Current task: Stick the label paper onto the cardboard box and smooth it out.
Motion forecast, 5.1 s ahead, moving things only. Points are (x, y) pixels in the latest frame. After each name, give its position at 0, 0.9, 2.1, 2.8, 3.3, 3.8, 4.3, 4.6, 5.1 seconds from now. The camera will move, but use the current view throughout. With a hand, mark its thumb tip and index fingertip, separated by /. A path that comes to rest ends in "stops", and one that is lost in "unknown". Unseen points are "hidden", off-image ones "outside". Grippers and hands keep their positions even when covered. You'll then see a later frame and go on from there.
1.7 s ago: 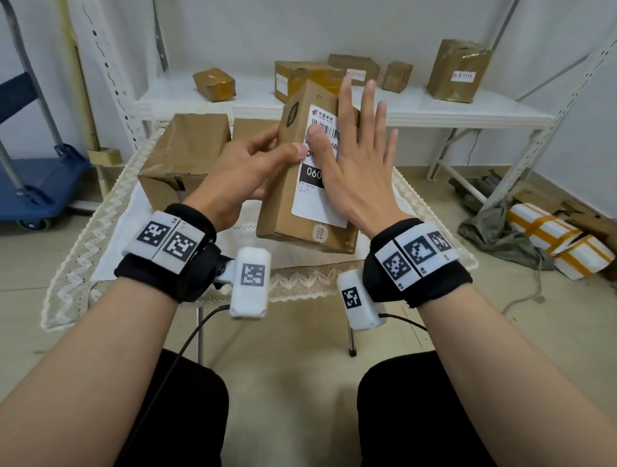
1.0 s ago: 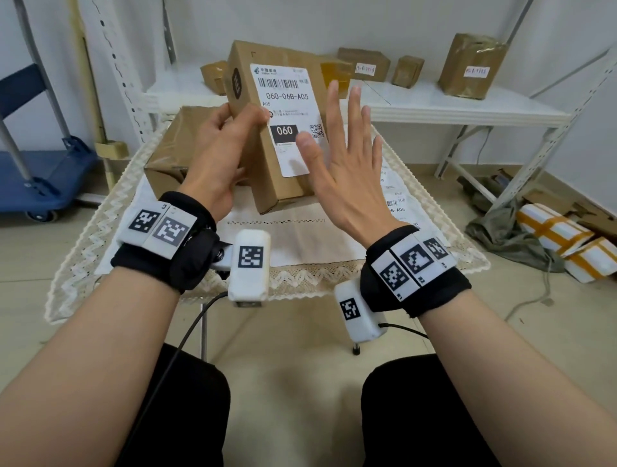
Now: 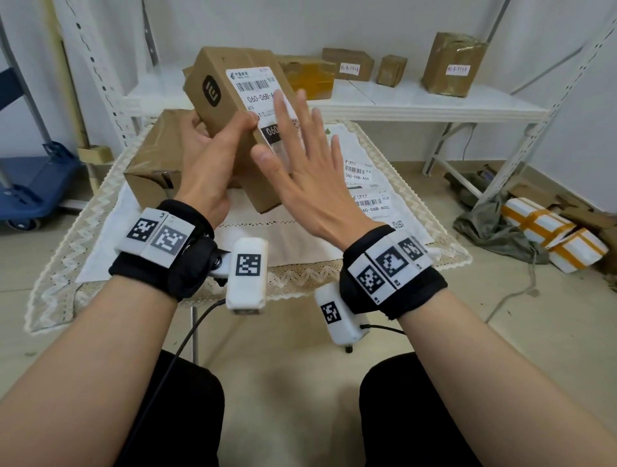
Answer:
small cardboard box with shipping label: (246, 120) (244, 121) (295, 132) (286, 142) (286, 152) (275, 162) (270, 168) (276, 162) (281, 167)
left hand: (256, 118)/(226, 113) (245, 111)/(215, 109) (296, 134)/(269, 87) (291, 128)/(259, 80) (265, 115)/(225, 71) (238, 104)/(189, 66) (237, 100)/(188, 61) (212, 93)/(159, 61) (256, 107)/(210, 62)
right hand: (261, 147)/(283, 93) (262, 145)/(287, 92) (284, 131)/(350, 98) (280, 137)/(340, 94) (282, 154)/(338, 98) (280, 165)/(329, 98) (276, 172)/(320, 100) (281, 167)/(327, 102) (282, 167)/(328, 102)

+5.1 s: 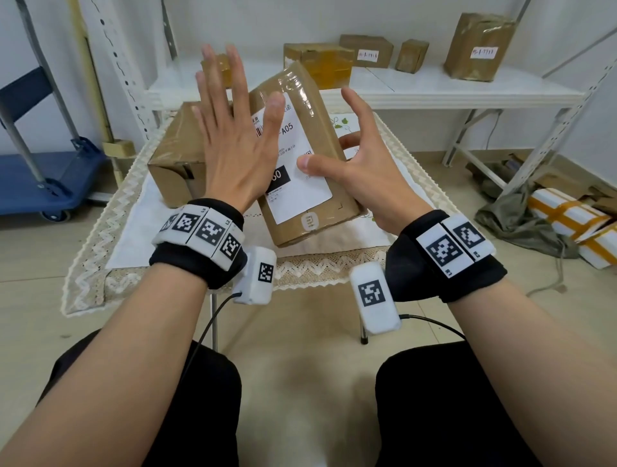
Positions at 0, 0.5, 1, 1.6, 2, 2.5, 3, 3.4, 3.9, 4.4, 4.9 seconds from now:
small cardboard box with shipping label: (299, 156) (303, 147) (313, 138) (320, 121) (315, 116) (314, 127) (301, 127) (287, 123) (286, 117) (291, 118) (295, 116)
left hand: (275, 95)/(229, 51) (300, 106)/(259, 57) (295, 101)/(254, 55) (274, 100)/(221, 68) (291, 100)/(298, 114) (313, 113)/(288, 122) (297, 110)/(271, 121) (306, 106)/(276, 112) (296, 104)/(259, 113) (297, 102)/(263, 112) (289, 99)/(262, 113)
right hand: (301, 156)/(347, 89) (297, 149)/(347, 87) (308, 138)/(365, 85) (333, 128)/(385, 88) (339, 115)/(376, 88) (316, 131)/(351, 77) (331, 130)/(359, 86) (294, 147)/(317, 98) (323, 129)/(359, 90) (320, 127)/(356, 85) (349, 117)/(386, 86)

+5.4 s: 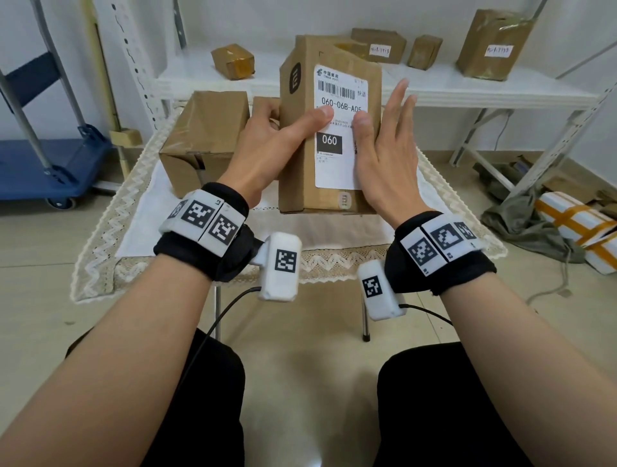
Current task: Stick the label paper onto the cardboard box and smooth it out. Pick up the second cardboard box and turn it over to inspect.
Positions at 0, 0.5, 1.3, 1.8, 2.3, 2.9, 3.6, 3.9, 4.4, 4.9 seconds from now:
small cardboard box with shipping label: (331, 125) (329, 148) (335, 155) (339, 165) (328, 119) (318, 100) (378, 112) (370, 130) (378, 131) (375, 125)
left hand: (328, 108)/(298, 110) (343, 121)/(315, 123) (351, 131)/(319, 125) (354, 134)/(326, 128) (303, 91)/(314, 114) (284, 81)/(304, 106) (300, 102)/(301, 114) (308, 102)/(308, 116) (308, 108)/(305, 120) (289, 112)/(271, 121)
right hand: (361, 113)/(404, 79) (356, 110)/(394, 71) (385, 99)/(425, 66) (367, 96)/(408, 51) (371, 98)/(412, 81) (344, 122)/(343, 131) (391, 112)/(390, 126) (384, 121)/(381, 131) (373, 139)/(379, 142) (324, 137)/(322, 144)

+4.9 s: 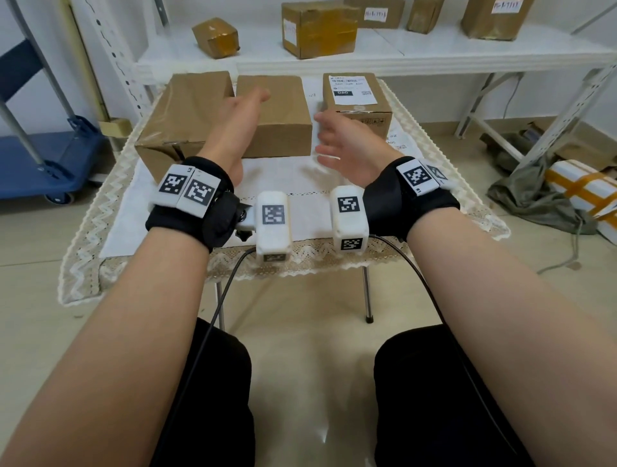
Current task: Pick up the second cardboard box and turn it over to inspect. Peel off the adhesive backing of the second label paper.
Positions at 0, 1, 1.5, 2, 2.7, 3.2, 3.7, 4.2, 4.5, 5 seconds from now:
flat plain cardboard box: (273, 115) (291, 131) (293, 125) (293, 121) (307, 171) stops
white shipping label with backing: hidden hidden hidden hidden (400, 194) (401, 185) (397, 187) (388, 186) (389, 170) (392, 169)
left hand: (270, 92)/(254, 103) (277, 112)/(262, 123) (288, 114)/(274, 117) (289, 110)/(263, 105) (296, 129)/(277, 115) (291, 111)/(296, 106) (289, 111)/(297, 107) (281, 104)/(288, 102) (293, 107)/(298, 106) (379, 164)/(375, 147)
right hand: (311, 117)/(311, 124) (322, 115)/(329, 131) (327, 110)/(337, 115) (324, 127)/(328, 121) (355, 158)/(352, 170) (390, 153)/(385, 161) (390, 178)/(397, 156) (397, 180)/(397, 140) (393, 150)/(400, 116) (388, 139)/(386, 109)

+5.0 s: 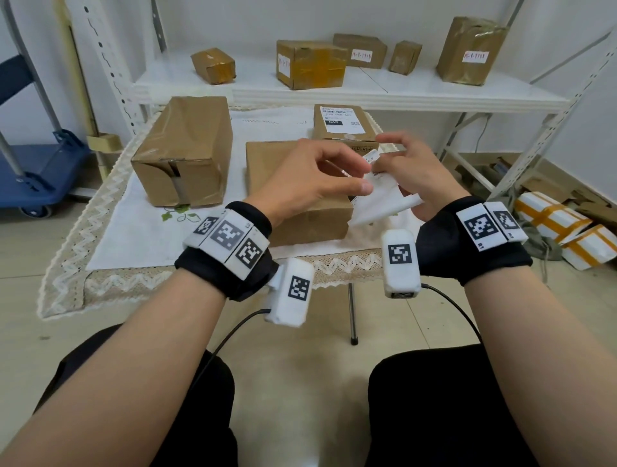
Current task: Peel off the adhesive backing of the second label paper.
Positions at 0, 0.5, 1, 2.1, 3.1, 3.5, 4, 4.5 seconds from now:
white shipping label with backing: (379, 193) (381, 201) (372, 191) (369, 189) (373, 184) (373, 179) stops
left hand: (368, 187)/(363, 172) (384, 193)/(370, 176) (383, 179)/(363, 174) (369, 166)/(366, 168) (364, 165)/(364, 168) (359, 158)/(362, 160) (354, 159)/(353, 163) (353, 155)/(355, 161)
right hand: (375, 165)/(373, 139) (373, 159)/(369, 146) (371, 160)/(365, 143) (370, 178)/(356, 152) (372, 171)/(370, 150) (366, 155)/(361, 162) (361, 168)/(360, 166) (371, 165)/(374, 164)

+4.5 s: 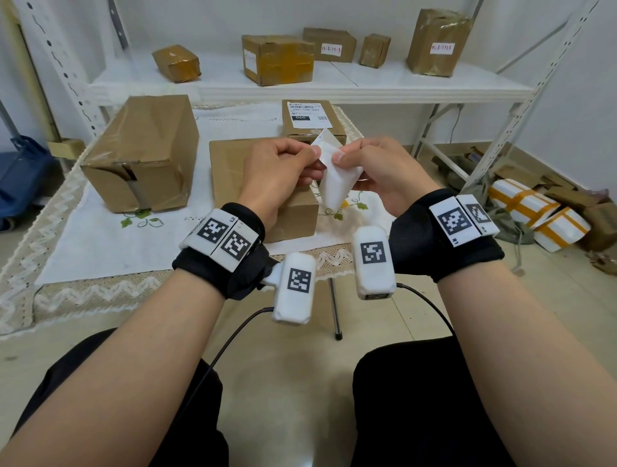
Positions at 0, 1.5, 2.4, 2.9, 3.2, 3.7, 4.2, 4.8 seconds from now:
white shipping label with backing: (335, 170) (339, 165) (341, 164) (343, 164) stops
right hand: (334, 159)/(337, 159) (324, 162)/(342, 156) (329, 152)/(347, 148) (334, 155)/(349, 146) (338, 154)/(354, 143) (342, 152)/(357, 138) (347, 153)/(361, 138) (352, 153)/(364, 135)

